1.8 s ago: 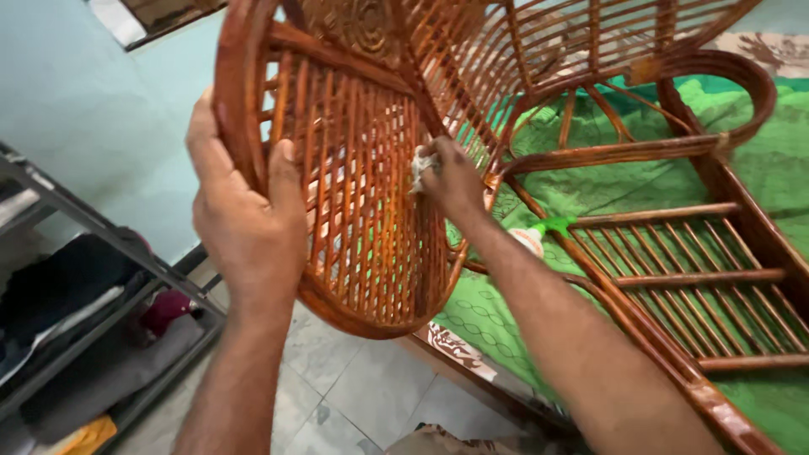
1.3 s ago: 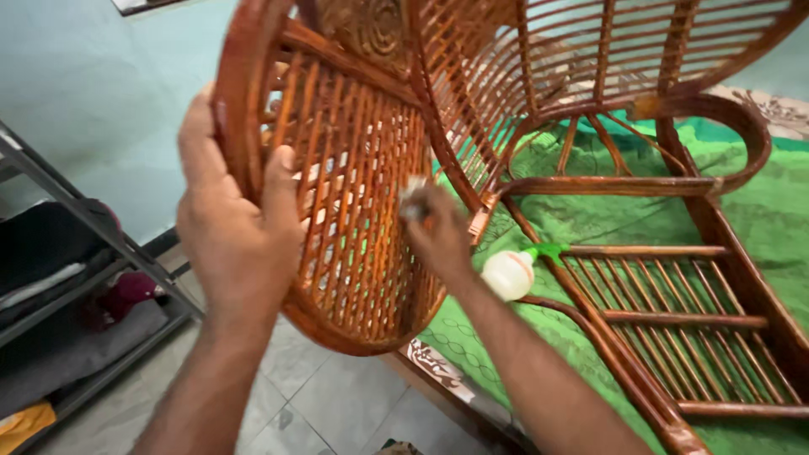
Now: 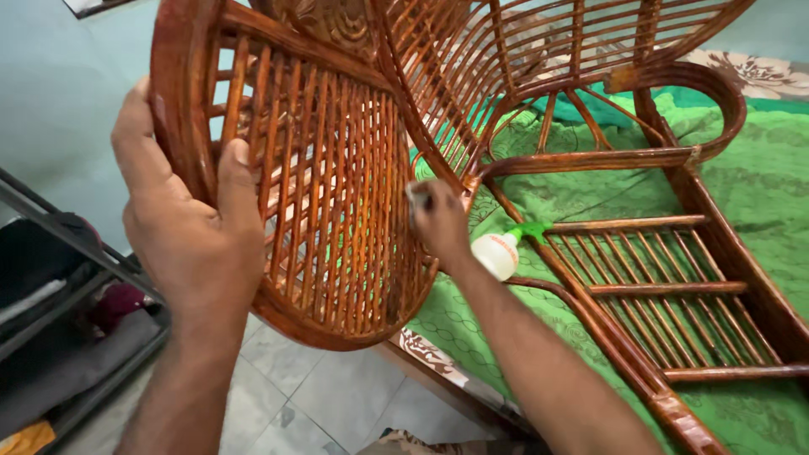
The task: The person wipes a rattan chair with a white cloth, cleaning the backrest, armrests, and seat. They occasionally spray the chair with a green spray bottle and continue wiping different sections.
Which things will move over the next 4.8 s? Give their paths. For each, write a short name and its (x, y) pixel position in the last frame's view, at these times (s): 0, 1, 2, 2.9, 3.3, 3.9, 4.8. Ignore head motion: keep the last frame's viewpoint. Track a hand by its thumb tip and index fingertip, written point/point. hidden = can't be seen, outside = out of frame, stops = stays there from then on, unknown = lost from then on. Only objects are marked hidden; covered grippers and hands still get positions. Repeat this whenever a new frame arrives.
brown rattan chair: (518, 167) (535, 191) (541, 189) (525, 172) stops
white cloth: (416, 197) (553, 279) (571, 274) (561, 275) (548, 268) (536, 272) (466, 360)
white spray bottle with green trigger: (498, 253) (498, 253) (498, 253) (511, 277) (489, 326) (474, 291) (427, 381)
left hand: (228, 160)/(158, 101) (231, 157)/(179, 115) (264, 215)/(191, 168) (508, 304)/(489, 253) (501, 344)/(475, 296) (491, 312)/(463, 270) (441, 402)/(416, 348)
right hand: (416, 201)/(415, 189) (554, 301)/(544, 293) (568, 309)/(555, 287) (547, 300)/(540, 290) (538, 301)/(526, 280) (534, 297)/(521, 282) (478, 359)/(457, 341)

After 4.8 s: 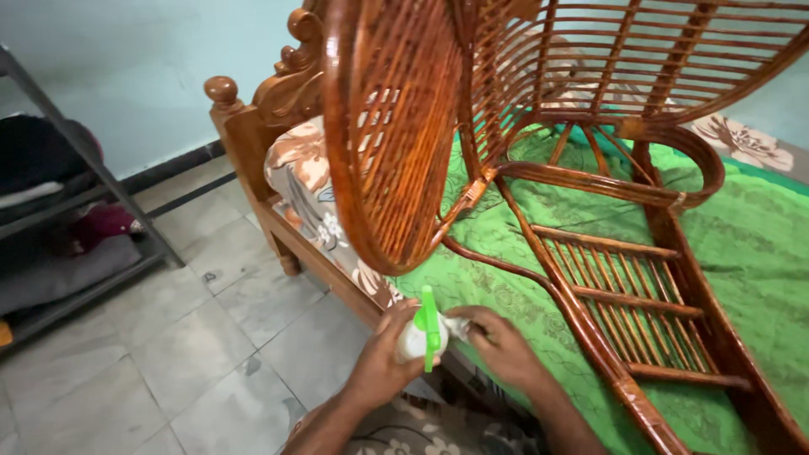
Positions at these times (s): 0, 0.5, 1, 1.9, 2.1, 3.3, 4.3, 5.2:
brown rattan chair: (531, 173) (531, 173) (531, 173) (531, 173) (531, 173) (533, 173) (525, 172) (553, 137)
white cloth: (456, 329) (454, 390) (431, 422) (326, 196) (317, 206) (335, 88) (353, 28) outside
white spray bottle with green trigger: (423, 336) (412, 380) (380, 412) (322, 167) (321, 166) hidden (312, 154) (312, 154)
left hand: (430, 359)/(417, 308) (425, 406)/(404, 330) (397, 435)/(385, 365) (332, 189)/(313, 156) (336, 189)/(306, 155) (311, 200)/(329, 171) (361, 254)/(344, 218) (359, 263)/(348, 227)
right hand: (468, 329)/(451, 311) (435, 406)/(441, 355) (431, 424)/(420, 383) (328, 207)/(320, 199) (322, 228)/(314, 216) (311, 181)/(282, 118) (293, 142)/(321, 38) outside

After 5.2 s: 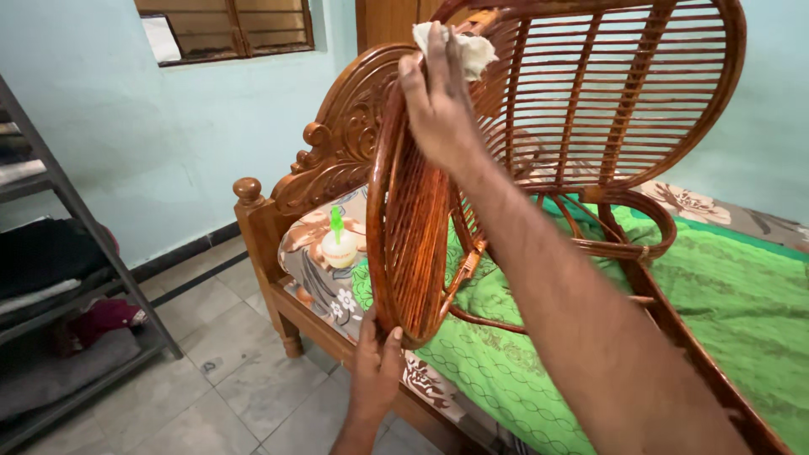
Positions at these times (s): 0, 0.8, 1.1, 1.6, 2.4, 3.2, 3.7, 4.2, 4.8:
brown rattan chair: (544, 215) (535, 245) (534, 246) (539, 243) (537, 242) (531, 244) (535, 242) (531, 243) (546, 246)
white cloth: (458, 51) (431, 336) (443, 332) (441, 326) (440, 330) (436, 339) (428, 337) (430, 336) (601, 378)
left hand: (398, 331)/(385, 300) (394, 331)/(387, 305) (403, 336)/(387, 307) (402, 335)/(387, 307) (399, 347)/(378, 317) (399, 347)/(389, 324) (400, 346)/(377, 315) (402, 342)/(385, 316) (408, 337)/(391, 309)
right hand: (410, 58)/(443, 17) (403, 395)/(414, 348) (426, 365)/(434, 330) (425, 363)/(438, 324) (429, 362)/(443, 321) (434, 353)/(430, 334) (437, 357)/(430, 337) (438, 360)/(434, 342) (613, 397)/(612, 382)

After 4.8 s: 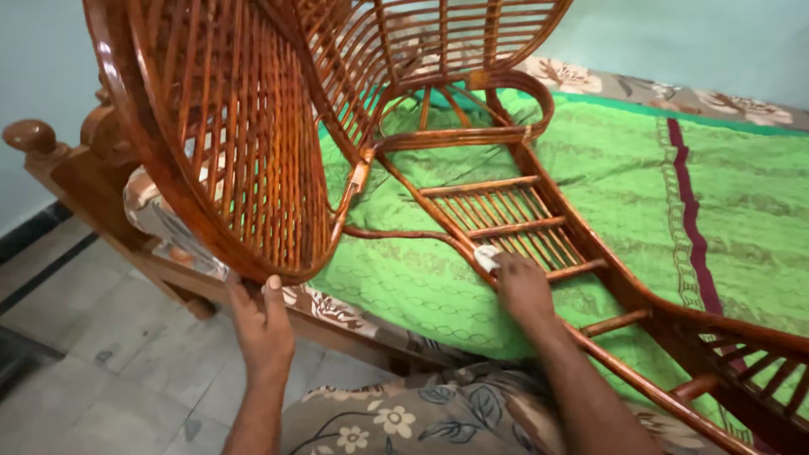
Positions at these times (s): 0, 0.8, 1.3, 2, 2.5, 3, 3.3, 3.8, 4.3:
brown rattan chair: (417, 142) (436, 138) (454, 148) (441, 154) (521, 12) (487, 2) (521, 33) (499, 31) (490, 23)
white cloth: (488, 259) (509, 356) outside outside outside outside outside (547, 88) (549, 144)
left hand: (275, 279)/(247, 254) (266, 234)/(224, 216) (280, 244)/(210, 229) (224, 97)/(197, 77) outside unknown
right hand: (499, 273)/(498, 260) (525, 364)/(514, 346) (657, 454)/(659, 426) (791, 290)/outside outside outside outside (571, 99)/(580, 51) (574, 151)/(559, 116)

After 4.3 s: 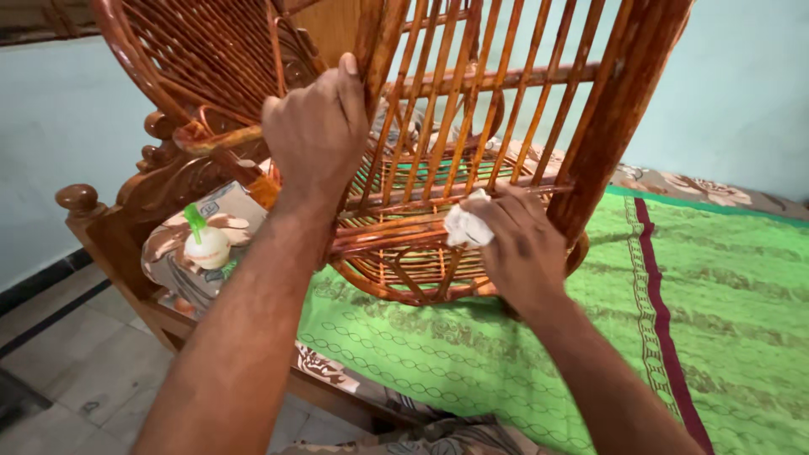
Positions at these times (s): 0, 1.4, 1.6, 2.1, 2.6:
brown rattan chair: (423, 145) (444, 93) (433, 99) (446, 108) (432, 110)
white cloth: (468, 221) (397, 129) outside outside outside
left hand: (349, 66)/(349, 112) (349, 82)/(346, 116) (351, 82)/(346, 116) (357, 91)/(349, 125) (353, 94)/(349, 122)
right hand: (487, 227)/(470, 202) (416, 126)/(395, 120) outside outside outside

